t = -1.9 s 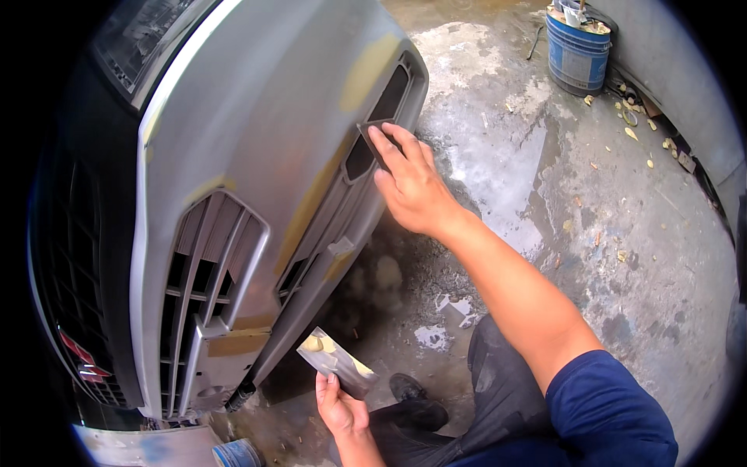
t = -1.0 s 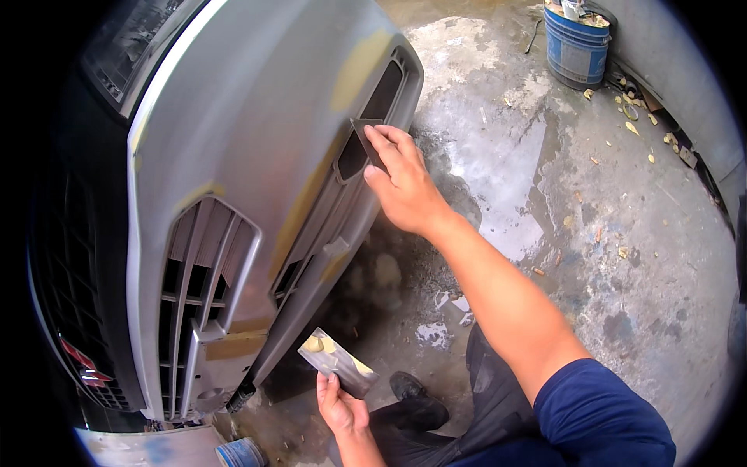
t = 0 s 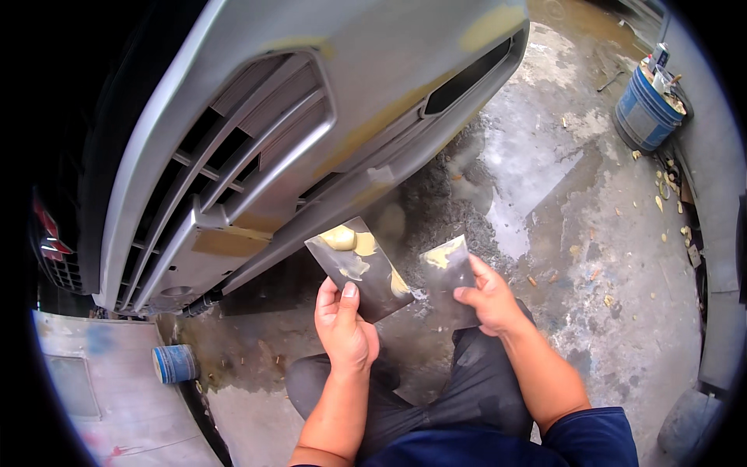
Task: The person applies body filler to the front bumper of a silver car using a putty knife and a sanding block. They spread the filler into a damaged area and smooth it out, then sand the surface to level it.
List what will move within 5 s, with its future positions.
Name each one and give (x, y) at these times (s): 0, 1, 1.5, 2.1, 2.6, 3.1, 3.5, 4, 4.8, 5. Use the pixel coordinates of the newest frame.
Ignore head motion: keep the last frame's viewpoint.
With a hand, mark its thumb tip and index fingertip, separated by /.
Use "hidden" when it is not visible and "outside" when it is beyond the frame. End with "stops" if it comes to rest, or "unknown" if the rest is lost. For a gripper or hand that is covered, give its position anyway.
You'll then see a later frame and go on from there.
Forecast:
large metal plate with yellow filler: (360, 269) (516, 216) (528, 220) (547, 227) (545, 221) (527, 216) (424, 265) (316, 273) (458, 298) (380, 315)
small metal putty scraper: (449, 280) (506, 286) (513, 286) (527, 293) (525, 287) (515, 284) (472, 268) (464, 286) (445, 181) (418, 338)
cigarette: hidden (475, 387) (564, 418) stops
left hand: (350, 286)/(344, 267) outside outside (420, 123)/(448, 75) (332, 192)/(365, 139) (296, 272)/(293, 219) (411, 315)/(403, 286) (316, 301)/(309, 283) (391, 319)/(392, 285) (361, 330)/(355, 281)
right hand: (456, 293)/(447, 252) (519, 262)/(519, 267) (529, 265)/(528, 272) (544, 273)/(542, 283) (541, 268)/(541, 274) (531, 263)/(529, 270) (468, 302)/(469, 296) (472, 312)/(485, 218) (487, 299)/(471, 195) (489, 336)/(420, 360)

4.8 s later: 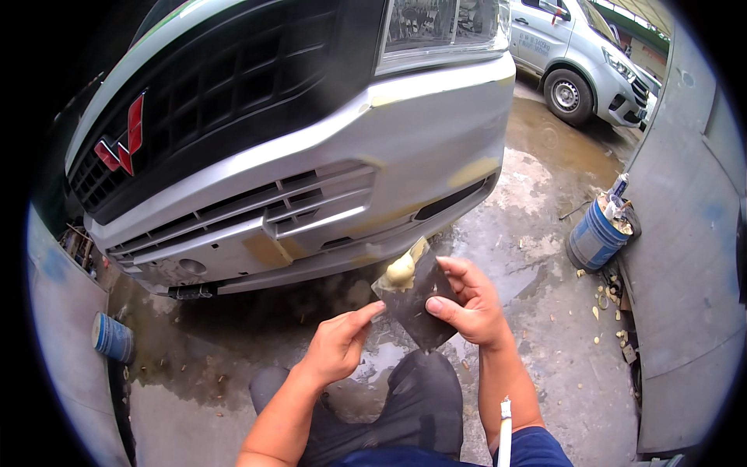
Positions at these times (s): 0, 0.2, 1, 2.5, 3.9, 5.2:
large metal plate with yellow filler: (416, 304) (365, 320) (351, 300) (240, 303) (234, 309) (298, 270)
small metal putty scraper: (421, 250) (397, 308) (431, 261) (411, 183) (415, 191) (383, 258)
left hand: (368, 328)/(376, 303) (351, 325)/(355, 297) (340, 312)/(338, 286) (240, 308)/(255, 323) (256, 319)/(259, 349) (288, 281)/(295, 257)
right hand: (429, 304)/(431, 259) (428, 324)/(402, 305) (422, 295)/(414, 266) (408, 212)/(396, 180) (417, 219)/(400, 192) (391, 289)/(378, 265)

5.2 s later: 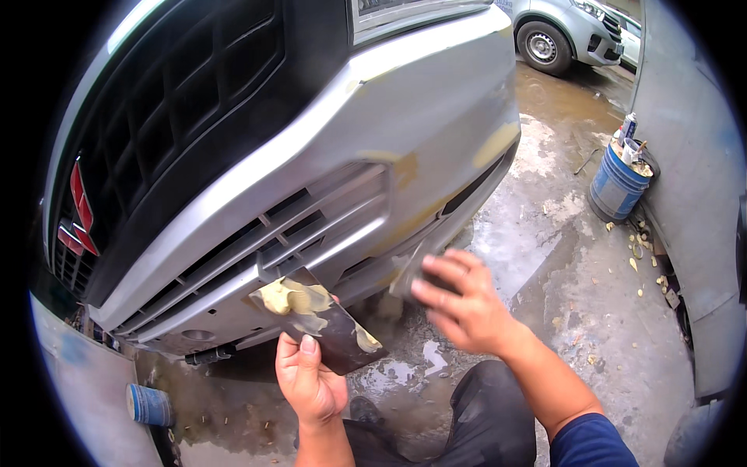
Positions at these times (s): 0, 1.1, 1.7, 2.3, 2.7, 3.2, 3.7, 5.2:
large metal plate with yellow filler: (319, 322) (336, 327) (332, 323) (326, 311) (313, 321) (324, 322) (323, 320) (330, 321)
small metal putty scraper: (420, 276) (432, 173) (426, 179) (411, 301) (445, 223) (430, 187) (440, 182) (428, 198)
left hand: (310, 340)/(310, 306) (325, 346)/(326, 327) (322, 342)/(324, 327) (325, 337)/(320, 311) (314, 348)/(306, 321) (322, 346)/(316, 323) (320, 344)/(312, 320) (325, 344)/(319, 317)
right hand: (438, 310)/(417, 287) (436, 214)/(416, 183) (425, 217)/(409, 182) (416, 342)/(402, 316) (442, 257)/(439, 224) (425, 219)/(413, 191) (437, 212)/(427, 185) (422, 228)/(413, 200)

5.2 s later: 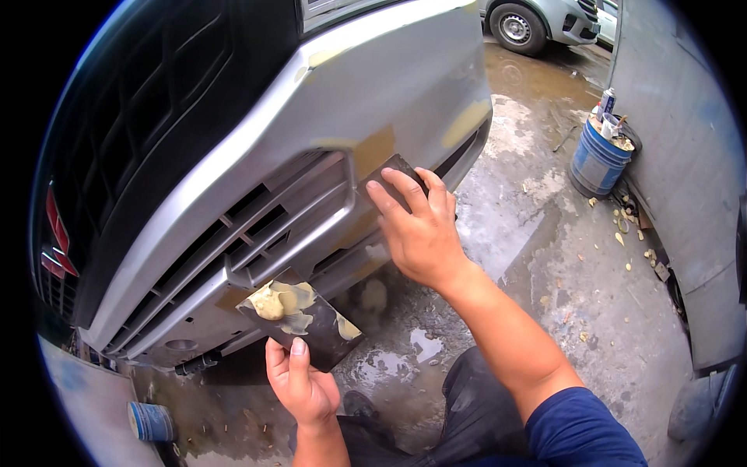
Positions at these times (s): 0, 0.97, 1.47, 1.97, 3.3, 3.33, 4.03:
large metal plate with yellow filler: (301, 320) (307, 318) (310, 315) (308, 317) (303, 308) (303, 307) (338, 309)
small metal putty scraper: (392, 184) (391, 168) (380, 166) (390, 164) (371, 277) (365, 277) (389, 197)
left hand: (299, 344)/(290, 317) (302, 341)/(294, 315) (305, 337)/(298, 312) (304, 339)/(298, 312) (305, 330)/(298, 304) (306, 330)/(299, 304) (334, 331)/(331, 307)
right hand: (389, 216)/(376, 188) (388, 203)/(369, 180) (384, 207)/(367, 175) (393, 201)/(379, 167) (390, 322)/(367, 298) (384, 323)/(361, 300) (396, 249)/(378, 211)

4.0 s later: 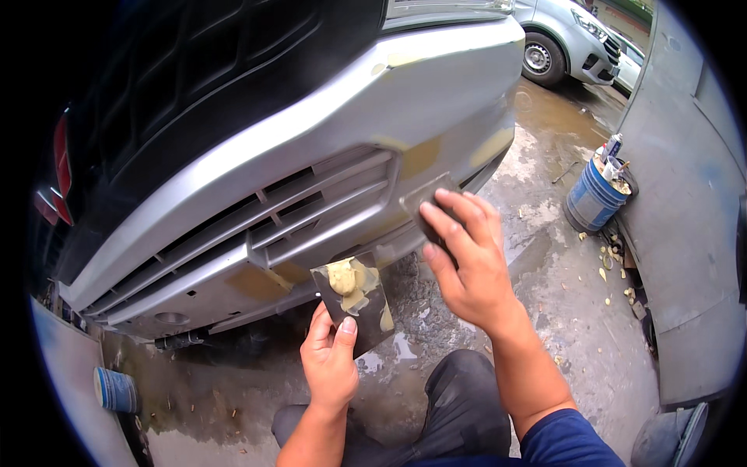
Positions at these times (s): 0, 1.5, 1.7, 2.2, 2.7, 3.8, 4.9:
large metal plate with yellow filler: (355, 301) (376, 308) (377, 309) (373, 306) (371, 307) (368, 306) hidden
small metal putty scraper: (432, 204) (390, 157) (376, 152) (407, 165) (420, 164) (408, 166) (392, 161)
cigarette: (317, 295) (347, 304) (349, 304) (347, 302) (344, 303) hidden hidden
left hand: (349, 323)/(348, 299) (367, 319)/(371, 303) (369, 319)/(373, 303) (367, 318)/(371, 302) stops
right hand: (428, 252)/(421, 215) (384, 201)/(378, 153) (375, 198)/(367, 152) (400, 202)/(402, 159) (409, 200)/(413, 159) (398, 207)/(399, 163) (385, 201)/(382, 156)

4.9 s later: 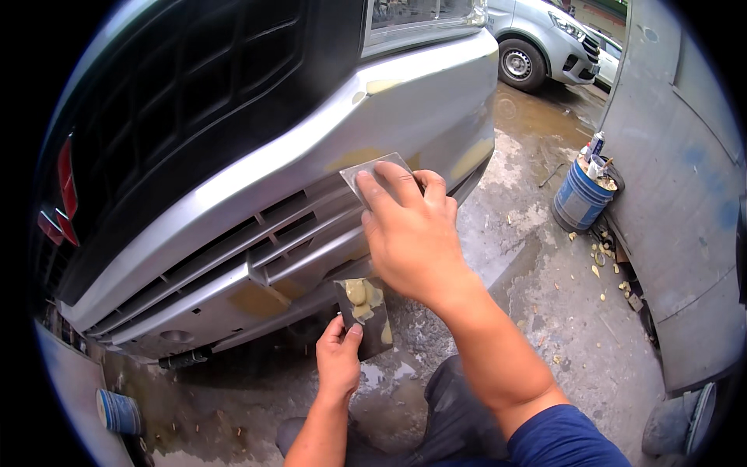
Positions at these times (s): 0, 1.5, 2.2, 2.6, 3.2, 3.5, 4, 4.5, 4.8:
large metal plate with yellow filler: hidden (358, 310) (340, 312) (345, 315) (345, 315) (345, 315) (335, 311) (336, 312) (345, 314)
small metal putty scraper: (377, 180) (405, 178) (407, 314) (412, 178) (408, 188) (411, 177) (428, 283) (415, 310) (400, 293)
right hand: (373, 216)/(367, 176) (403, 207)/(405, 171) (419, 340)/(406, 317) (406, 217)/(399, 180) (404, 222)/(396, 188) (407, 217)/(398, 183) (427, 319)/(417, 292) (425, 342)/(408, 323) (412, 335)/(394, 311)

